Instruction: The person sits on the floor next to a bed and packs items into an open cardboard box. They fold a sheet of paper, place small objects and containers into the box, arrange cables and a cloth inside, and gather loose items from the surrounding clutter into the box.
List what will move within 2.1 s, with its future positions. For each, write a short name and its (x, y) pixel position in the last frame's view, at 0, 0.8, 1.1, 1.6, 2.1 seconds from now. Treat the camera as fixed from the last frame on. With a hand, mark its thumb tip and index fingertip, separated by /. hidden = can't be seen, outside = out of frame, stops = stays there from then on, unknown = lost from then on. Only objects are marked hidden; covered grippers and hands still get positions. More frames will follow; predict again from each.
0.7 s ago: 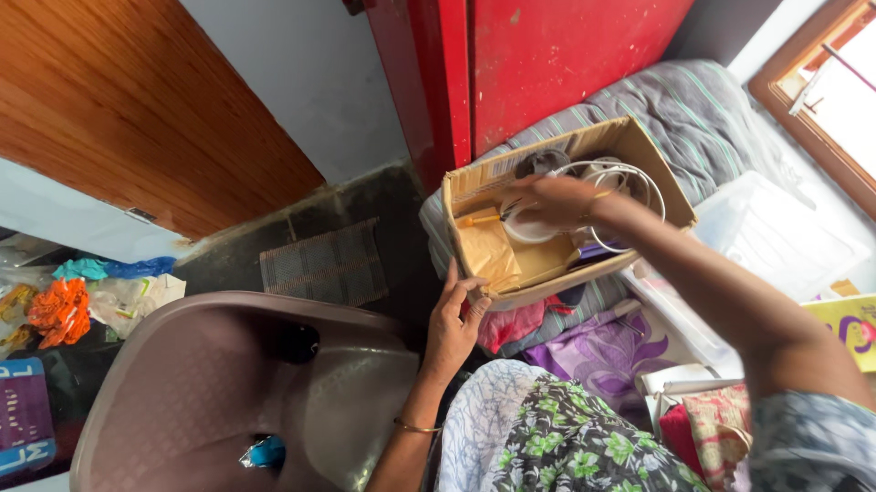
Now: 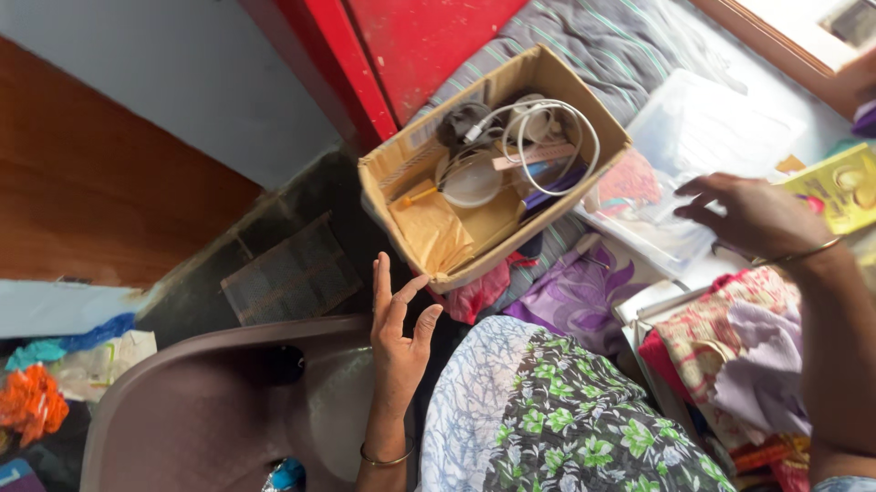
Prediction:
thin white stick: hidden hidden hidden (582, 258) (605, 281)
lavender cloth: (764, 366) (758, 380) (746, 374) (741, 365) (757, 362)
left hand: (440, 306)/(425, 278) (482, 323)/(482, 307) (551, 321)/(555, 305) (583, 258)/(589, 253) (590, 254)/(603, 262)
right hand: (687, 216)/(684, 199) (807, 327)/(817, 328) (784, 350)/(792, 359) (763, 372)/(778, 363) (767, 358)/(792, 345)

